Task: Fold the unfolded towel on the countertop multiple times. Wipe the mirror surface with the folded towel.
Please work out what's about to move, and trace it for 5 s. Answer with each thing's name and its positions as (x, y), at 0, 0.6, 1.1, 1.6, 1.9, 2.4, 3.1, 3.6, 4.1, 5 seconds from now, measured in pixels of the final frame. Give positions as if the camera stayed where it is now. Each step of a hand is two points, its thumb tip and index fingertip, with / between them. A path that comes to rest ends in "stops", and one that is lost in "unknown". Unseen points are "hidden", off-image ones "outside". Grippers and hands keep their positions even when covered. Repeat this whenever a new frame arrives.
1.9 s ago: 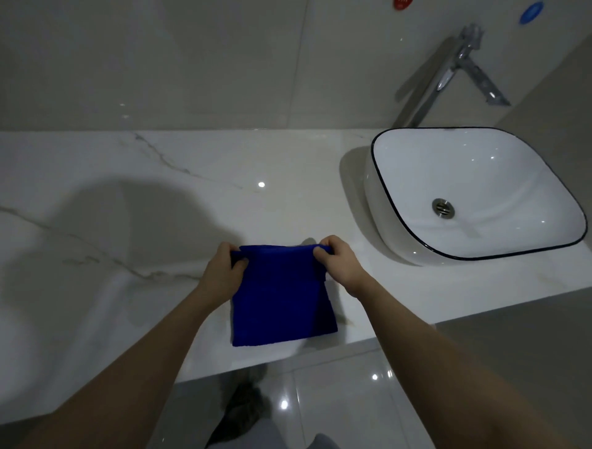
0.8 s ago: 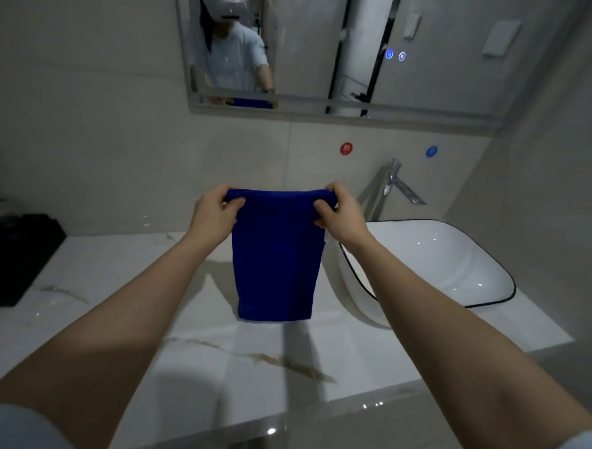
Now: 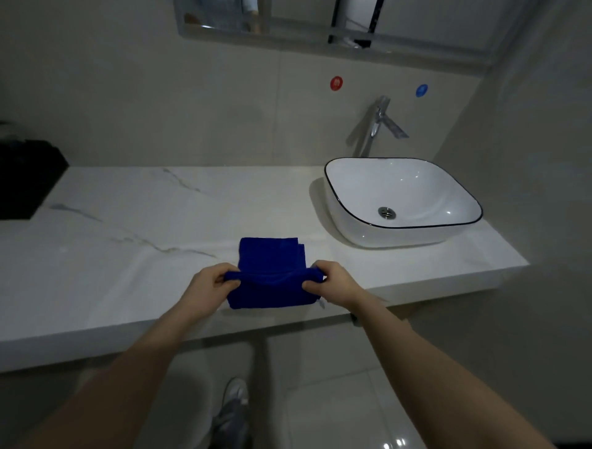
blue towel: (273, 275) (273, 262) (273, 271) (272, 268) (272, 266) (271, 265) (271, 264) (269, 271) (273, 286) (306, 27)
left hand: (235, 280)/(245, 279) (247, 231)/(248, 233) (248, 238)/(239, 237) (251, 261)/(233, 258) (252, 272)/(234, 260) (250, 270)/(252, 256) (250, 269)/(252, 258) (248, 281)/(254, 255) (253, 297)/(249, 259) (285, 48)/outside
right hand: (304, 284)/(309, 282) (299, 234)/(304, 236) (297, 241)/(302, 242) (296, 259)/(308, 260) (288, 276)/(305, 257) (293, 278)/(299, 253) (287, 267)/(297, 259) (283, 283)/(284, 260) (293, 305)/(298, 267) (327, 54)/outside

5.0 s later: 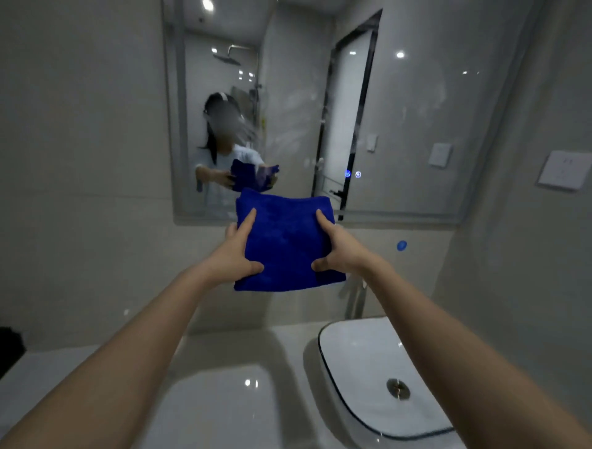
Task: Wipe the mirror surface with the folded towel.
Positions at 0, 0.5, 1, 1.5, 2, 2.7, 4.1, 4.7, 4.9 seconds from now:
blue towel: (287, 243) (283, 116) (276, 111) (274, 113) (275, 112) (273, 112) (272, 111) (250, 123) (237, 152)
left hand: (267, 263)/(254, 204) (267, 135)/(256, 79) (262, 130)/(249, 79) (262, 126)/(253, 82) (275, 127)/(274, 65) (278, 134)/(268, 77) (278, 141)/(276, 85) (262, 146)/(237, 101) (252, 169)/(218, 136)
right hand: (309, 265)/(318, 206) (299, 138)/(309, 88) (291, 132)/(300, 86) (287, 99)/(298, 96) (299, 89)/(299, 77) (269, 121)/(283, 78) (263, 121)/(276, 83) (242, 121)/(245, 95) (227, 153)/(225, 129)

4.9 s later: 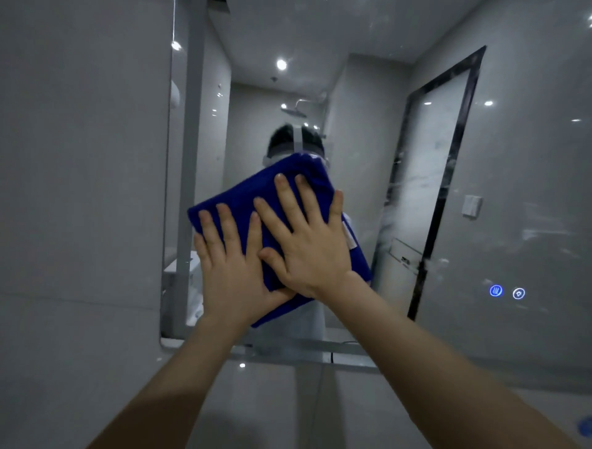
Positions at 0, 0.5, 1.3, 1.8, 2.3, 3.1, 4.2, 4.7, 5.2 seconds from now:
blue towel: (279, 239) (262, 301) (259, 140) (304, 17) (331, 83) (335, 326) (350, 284) (382, 146) (374, 6)
left hand: (305, 273)/(249, 207) (282, 342)/(230, 280) (289, 179)/(229, 87) (328, 61)/outside (356, 121)/(318, 16) (335, 359)/(327, 294) (346, 285)/(341, 240) (386, 139)/(384, 72) outside
right hand: (260, 241)/(262, 195) (245, 312)/(247, 269) (246, 134)/(249, 90) outside (324, 60)/(332, 6) (336, 329)/(347, 299) (350, 273)/(362, 234) (384, 117)/(397, 71) outside

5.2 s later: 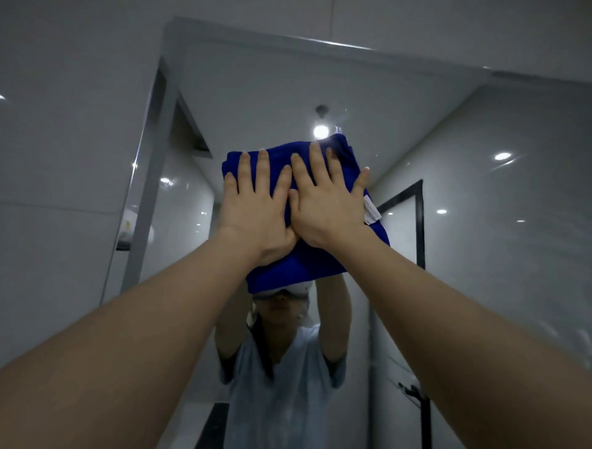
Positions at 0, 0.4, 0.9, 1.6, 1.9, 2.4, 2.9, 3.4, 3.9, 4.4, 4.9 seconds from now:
blue towel: (301, 213) (288, 161) (330, 137) (376, 193) (381, 316) outside outside outside outside (306, 291) (293, 186)
left hand: (297, 211)/(286, 153) (295, 153)/(275, 99) (342, 122)/(323, 75) (387, 187)/(377, 136) (391, 313)/(377, 255) outside outside outside outside/(342, 431) (299, 307)/(307, 236) (288, 192)/(277, 131)
right hand: (293, 181)/(295, 147) (283, 124)/(282, 93) (338, 98)/(329, 69) (392, 168)/(391, 134) (390, 292)/(389, 248) outside outside outside outside/(367, 420) (298, 265)/(327, 226) (278, 157)/(287, 118)

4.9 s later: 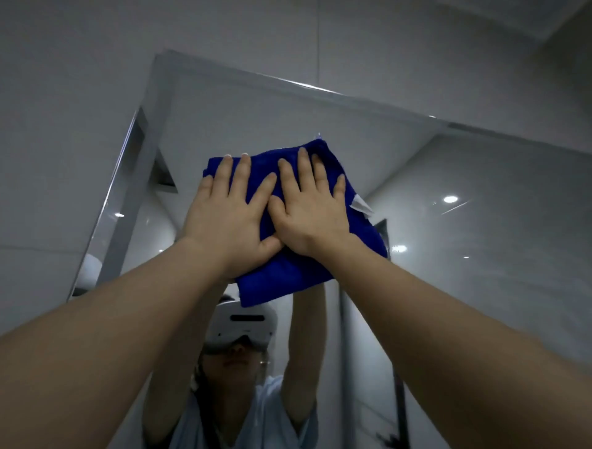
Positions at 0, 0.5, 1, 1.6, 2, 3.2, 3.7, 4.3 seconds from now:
blue towel: (290, 220) (282, 188) (279, 186) (333, 166) (426, 191) outside outside outside
left hand: (285, 226)/(274, 164) (286, 186)/(260, 132) (284, 187)/(258, 129) (340, 167)/(320, 120) (435, 187)/(423, 143) outside/(422, 394) outside outside
right hand: (274, 190)/(283, 152) (267, 157)/(268, 124) (276, 157)/(278, 128) (337, 139)/(328, 113) (437, 168)/(430, 143) (454, 443)/(447, 381) outside outside

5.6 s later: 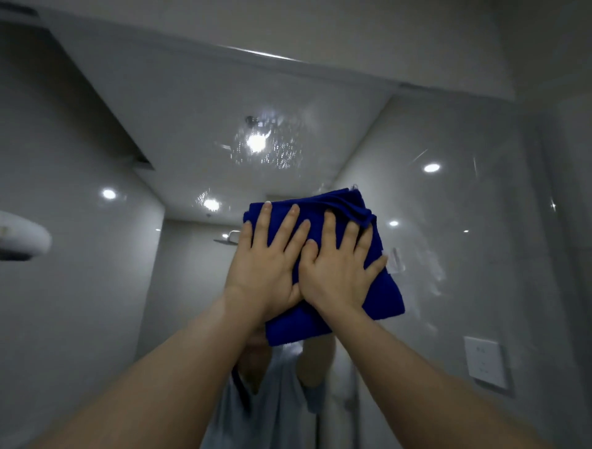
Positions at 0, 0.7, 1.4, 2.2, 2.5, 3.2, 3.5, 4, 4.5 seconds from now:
blue towel: (321, 265) (319, 148) (322, 178) outside outside outside outside (436, 436) (424, 293)
left hand: (315, 271)/(304, 216) (321, 143)/(305, 96) (325, 179)/(310, 133) outside/(326, 431) outside outside outside (443, 446)/(424, 378) (419, 303)/(396, 257)
right hand: (314, 238)/(333, 205) (316, 117)/(324, 92) (328, 161)/(334, 131) outside/(360, 410) outside outside outside (426, 419)/(438, 384) (416, 272)/(433, 237)

